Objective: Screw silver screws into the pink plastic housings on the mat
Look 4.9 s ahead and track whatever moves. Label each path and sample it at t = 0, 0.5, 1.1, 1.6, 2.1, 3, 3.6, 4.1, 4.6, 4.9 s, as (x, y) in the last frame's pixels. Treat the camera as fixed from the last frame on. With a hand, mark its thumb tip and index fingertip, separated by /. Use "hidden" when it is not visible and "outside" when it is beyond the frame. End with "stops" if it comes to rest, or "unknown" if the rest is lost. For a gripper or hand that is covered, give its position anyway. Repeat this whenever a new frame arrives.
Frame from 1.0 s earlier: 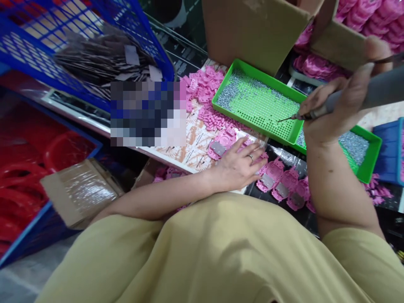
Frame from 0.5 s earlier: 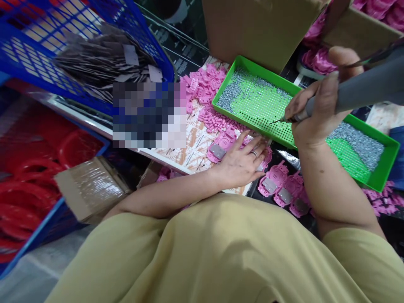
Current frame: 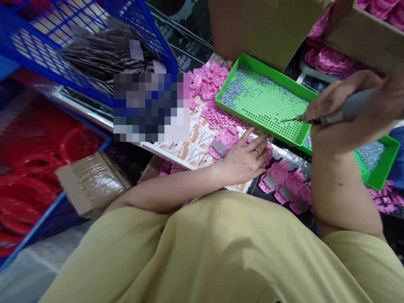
gray electric screwdriver: (357, 105) (349, 136) (349, 86) (351, 85) (362, 85) (385, 181) (366, 152) (380, 156) outside (402, 104)
pink plastic housing: (266, 154) (266, 154) (266, 153) (266, 153) (266, 153) (262, 165) (265, 158) (265, 158) (273, 161) (278, 162)
left hand: (265, 170)/(268, 152) (265, 169)/(268, 151) (267, 170)/(268, 151) (266, 168)/(268, 152) (265, 168)/(267, 152) (276, 158)/(268, 155) (262, 166)/(270, 147) (260, 168)/(268, 151) (274, 196)/(286, 170) (272, 179)/(280, 155)
right hand: outside/(330, 106) (302, 130)/(310, 118) (330, 69)/(329, 60) (320, 70)/(318, 67) (330, 74)/(317, 90) unknown

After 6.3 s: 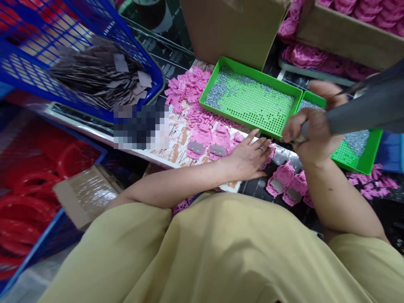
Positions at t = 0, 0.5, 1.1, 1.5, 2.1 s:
gray electric screwdriver: (353, 116) (351, 77) (342, 79) (339, 80) hidden
left hand: (266, 173)/(270, 149) (268, 165)/(270, 149) (266, 165)/(269, 149) (261, 163)/(261, 146) (259, 168)/(261, 149)
right hand: (314, 111)/(318, 84) (338, 57)/(331, 60) (318, 69)/(315, 58) (316, 71)/(310, 65) unknown

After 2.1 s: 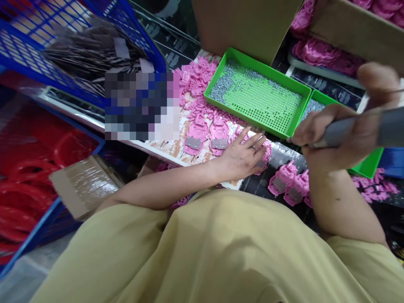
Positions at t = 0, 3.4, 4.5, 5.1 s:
gray electric screwdriver: hidden hidden (363, 130) (346, 144)
pink plastic housing: (264, 153) (250, 139) stops
pink plastic housing: (282, 179) (263, 151) (258, 165) (258, 163)
pink plastic housing: (309, 198) (303, 168) (294, 170) (294, 170)
left hand: (261, 167)/(264, 148) (279, 195)/(295, 187) (256, 174)/(266, 156) (257, 174)/(266, 155)

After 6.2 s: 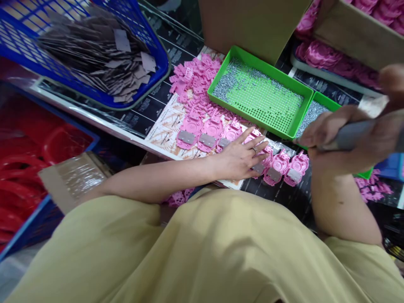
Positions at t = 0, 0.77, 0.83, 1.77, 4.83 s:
gray electric screwdriver: (363, 135) (376, 103) (377, 89) hidden (403, 73)
left hand: (259, 174)/(267, 156) (260, 174)/(267, 156) (259, 174)/(267, 156) (271, 183)/(282, 163) (273, 186)/(285, 162)
right hand: (378, 118)/(374, 84) (381, 82)/(374, 49) (380, 65)/(374, 38) unknown

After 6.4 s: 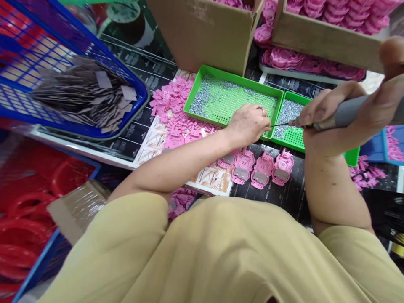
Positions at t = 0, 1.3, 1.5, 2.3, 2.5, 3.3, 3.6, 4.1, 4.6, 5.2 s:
gray electric screwdriver: (357, 110) outside outside (390, 158) (387, 154) outside outside outside (383, 159) (367, 149)
left hand: (268, 128)/(264, 128) (286, 155)/(282, 155) (287, 156)/(282, 157) (285, 165)/(282, 159) (285, 166)/(283, 160) (293, 173)/(286, 166) (292, 173)/(284, 165) (285, 170)/(277, 163) (272, 155)/(279, 153) (277, 181)/(287, 178)
right hand: (372, 70)/(351, 54) outside outside unknown

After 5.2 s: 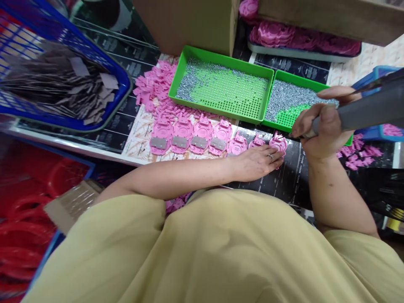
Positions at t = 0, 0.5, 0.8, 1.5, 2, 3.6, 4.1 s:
pink plastic housing: (181, 136) (181, 136) (170, 150) (145, 182) hidden hidden hidden
pink plastic housing: (201, 136) (201, 136) (191, 149) (167, 179) hidden hidden hidden
pink plastic housing: (220, 139) (220, 139) (220, 138) (190, 176) hidden hidden hidden
pink plastic housing: (237, 146) (237, 146) (237, 146) (216, 176) hidden hidden hidden
pink plastic housing: (257, 143) (257, 143) (257, 143) (234, 163) hidden hidden hidden
pink plastic housing: (278, 146) (278, 146) (275, 157) (242, 171) hidden hidden hidden
left hand: (272, 166)/(282, 162) (273, 172)/(283, 163) (218, 158)/(227, 142) (187, 198)/(191, 181) (121, 208)/(130, 196) (161, 150)/(164, 138) (163, 151)/(168, 141)

